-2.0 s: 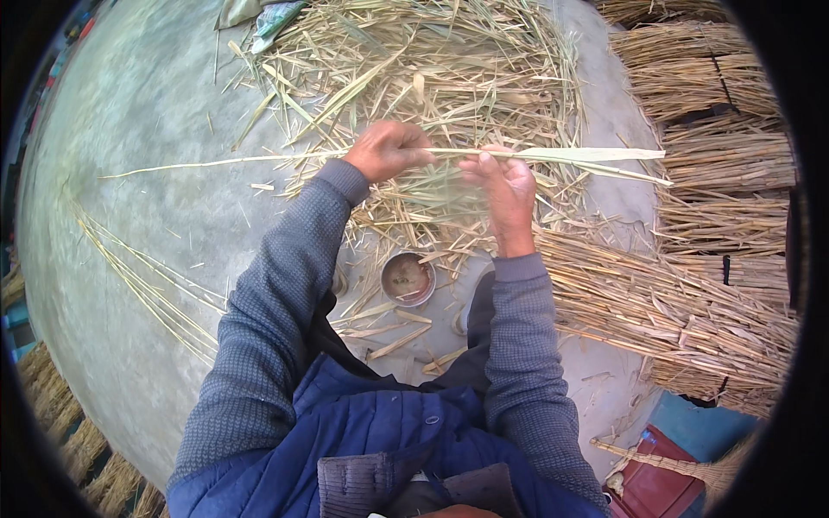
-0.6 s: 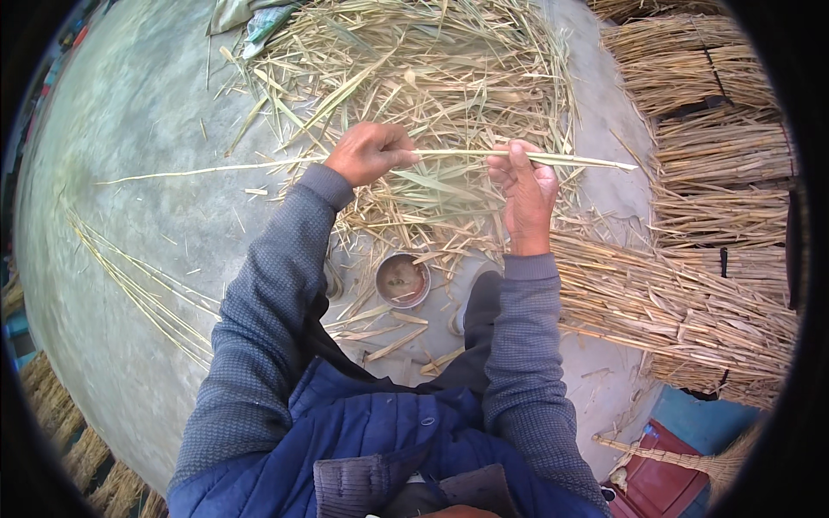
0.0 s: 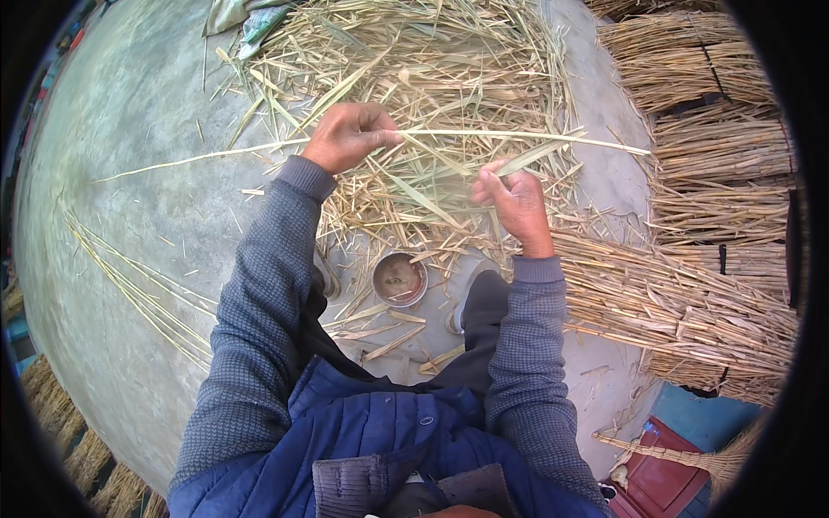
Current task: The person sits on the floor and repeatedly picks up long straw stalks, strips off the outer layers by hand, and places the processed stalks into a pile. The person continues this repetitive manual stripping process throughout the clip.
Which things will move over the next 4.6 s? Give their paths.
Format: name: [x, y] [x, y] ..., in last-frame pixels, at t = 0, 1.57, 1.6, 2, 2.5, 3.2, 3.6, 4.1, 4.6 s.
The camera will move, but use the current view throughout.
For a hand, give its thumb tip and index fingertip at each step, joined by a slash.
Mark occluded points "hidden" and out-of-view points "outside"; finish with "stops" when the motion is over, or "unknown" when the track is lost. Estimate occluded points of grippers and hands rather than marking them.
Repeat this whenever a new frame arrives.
long pale straw stalk: [376, 133] [355, 162] [354, 162] [355, 163] [308, 172] [149, 286] [151, 315] hidden hidden
left hand: [399, 138]/[388, 136] [394, 115]/[377, 98] [392, 122]/[372, 102] [424, 166]/[418, 159] [383, 178]/[372, 170] [224, 284]/[214, 282] [195, 369]/[189, 356] [227, 253]/[225, 240] [403, 256]/[402, 238]
right hand: [484, 174]/[482, 176] [510, 150]/[496, 154] [512, 149]/[498, 154] [474, 148]/[468, 150] [489, 155]/[488, 153] [444, 163]/[448, 157] [487, 135]/[505, 131] [569, 205]/[574, 204] [610, 251]/[622, 250]

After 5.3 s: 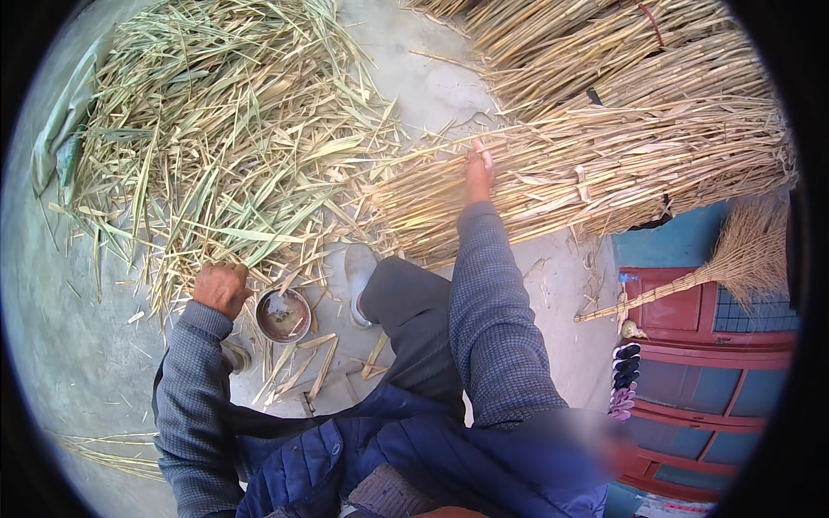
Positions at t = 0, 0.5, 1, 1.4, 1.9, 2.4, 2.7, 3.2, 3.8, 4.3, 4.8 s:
long leafy straw stalk: [544, 133] [565, 133] [569, 143] [428, 100] [331, 124] [332, 133] [324, 131] [332, 130] [320, 124] [307, 129] [294, 134]
left hand: [251, 295]/[237, 281] [250, 294]/[238, 280] [248, 288]/[235, 275] [199, 240]/[185, 232] [189, 225]/[189, 219] [90, 209]/[95, 209] [210, 226]/[205, 209] [165, 191]/[165, 193] [194, 223]/[184, 217] [144, 196]/[146, 197] [192, 226]/[187, 214]
right hand: [470, 153]/[474, 142] [468, 135]/[471, 135] [461, 147]/[461, 160] [378, 107]/[376, 112] [293, 134]/[291, 136] [302, 136]/[299, 139] [277, 145]/[273, 149] [247, 165]/[248, 166] [275, 135]/[275, 137] [271, 133]/[273, 144] [264, 134]/[270, 146]

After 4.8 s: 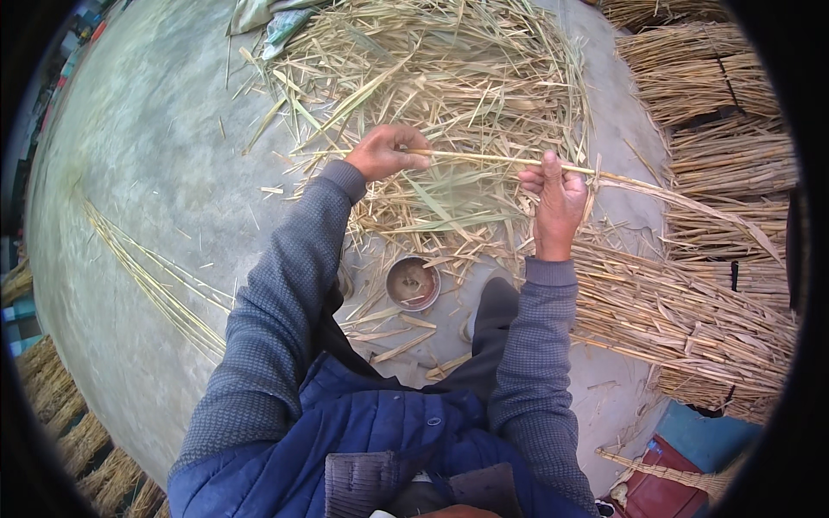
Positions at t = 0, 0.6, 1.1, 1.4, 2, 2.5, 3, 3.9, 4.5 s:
long leafy straw stalk: [563, 167] [560, 171] [548, 162] [522, 158] [518, 160] [510, 164] [512, 163] [526, 169] [498, 165]
left hand: [427, 166]/[425, 154] [418, 140]/[410, 126] [388, 146]/[379, 141] [415, 165]/[411, 152] [429, 148]/[425, 148] [377, 115]/[363, 113] [419, 161]/[418, 151] [424, 167]/[417, 158] [393, 164]/[391, 159]
right hand: [551, 153]/[541, 161] [541, 158]/[531, 162] [568, 157]/[560, 158] [561, 157]/[555, 157] [542, 155]/[534, 158] [545, 160]/[540, 167] [544, 155]/[538, 164] [521, 156]/[512, 164] [555, 163]/[555, 159]

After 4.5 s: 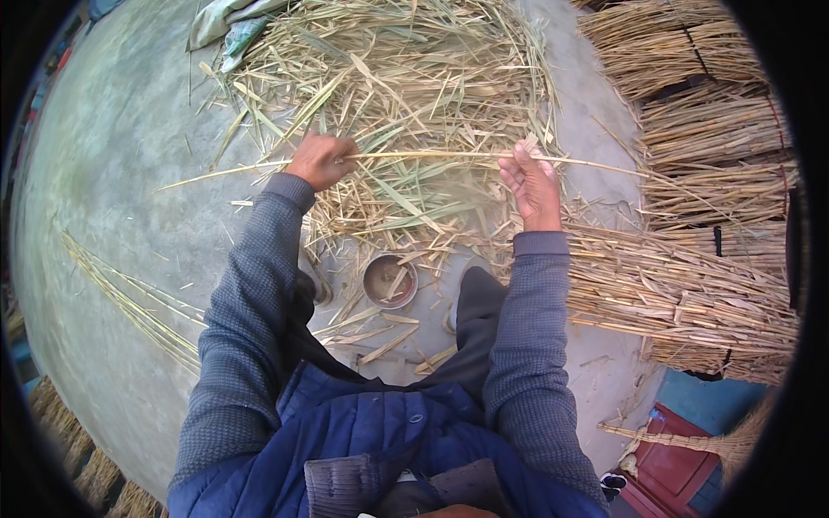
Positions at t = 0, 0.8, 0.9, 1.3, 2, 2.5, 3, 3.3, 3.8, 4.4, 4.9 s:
long leafy straw stalk: [460, 154] [444, 154] [437, 154] [439, 153] [442, 153] [446, 152] [448, 157] [442, 154] [449, 158] [434, 146] [430, 151]
left hand: [354, 165]/[352, 160] [422, 157]/[415, 150] [418, 160]/[411, 150] [395, 159]/[389, 154] [404, 162]/[392, 154] [418, 161]/[413, 156] [308, 86]/[309, 89] [378, 158]/[371, 141] [371, 126]/[369, 129] [385, 151]/[379, 145] [430, 159]/[424, 149]
right hand: [519, 147]/[519, 143] [463, 145]/[455, 155] [467, 147]/[458, 156] [475, 145]/[467, 155] [462, 147]/[460, 147] [462, 146]/[458, 144] [485, 150]/[483, 150] [486, 147]/[483, 148] [504, 150]/[502, 149] [500, 144]/[495, 144] [475, 142]/[471, 148]

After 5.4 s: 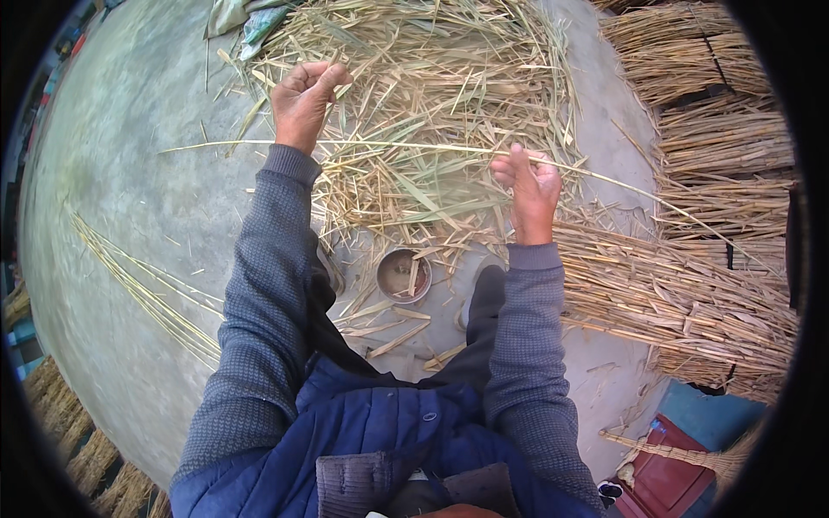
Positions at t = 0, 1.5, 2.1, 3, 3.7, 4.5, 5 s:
long leafy straw stalk: [460, 148] [445, 152] [436, 146] [429, 140] [431, 148] [425, 146] [420, 150]
left hand: [340, 68]/[336, 68] [399, 122]/[387, 104] [439, 155]/[434, 143] [415, 144]/[403, 137] [389, 111]/[376, 102] [411, 151]/[405, 145] [449, 154]/[445, 147]
right hand: [517, 144]/[513, 150] [485, 146]/[480, 148] [485, 144]/[479, 144] [496, 140]/[491, 141] [485, 145]/[482, 146] [501, 148]/[498, 146] [486, 150]/[483, 147]

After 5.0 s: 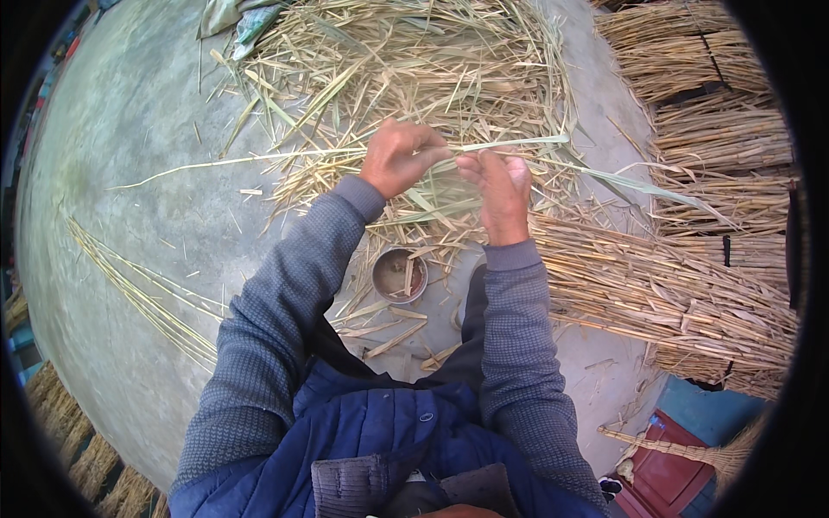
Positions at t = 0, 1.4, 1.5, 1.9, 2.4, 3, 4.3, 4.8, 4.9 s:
long leafy straw stalk: [414, 150] [405, 157] [409, 158] [403, 158] [388, 155] [395, 160] [313, 166] [247, 168] [230, 178]
left hand: [444, 154]/[440, 146] [443, 150]/[438, 147] [434, 138]/[429, 138] [366, 86]/[361, 88] [436, 145]/[431, 145] [409, 149]/[402, 147] [407, 174]/[399, 169] [360, 161]/[351, 156] [346, 168]/[337, 164]
right hand: [482, 149]/[479, 146] [472, 149]/[468, 146] [476, 151]/[473, 148] [490, 155]/[487, 150] [479, 149]/[475, 145] [497, 145]/[494, 148] [460, 170]/[466, 165] [465, 168]/[457, 157] [458, 160]/[458, 152]

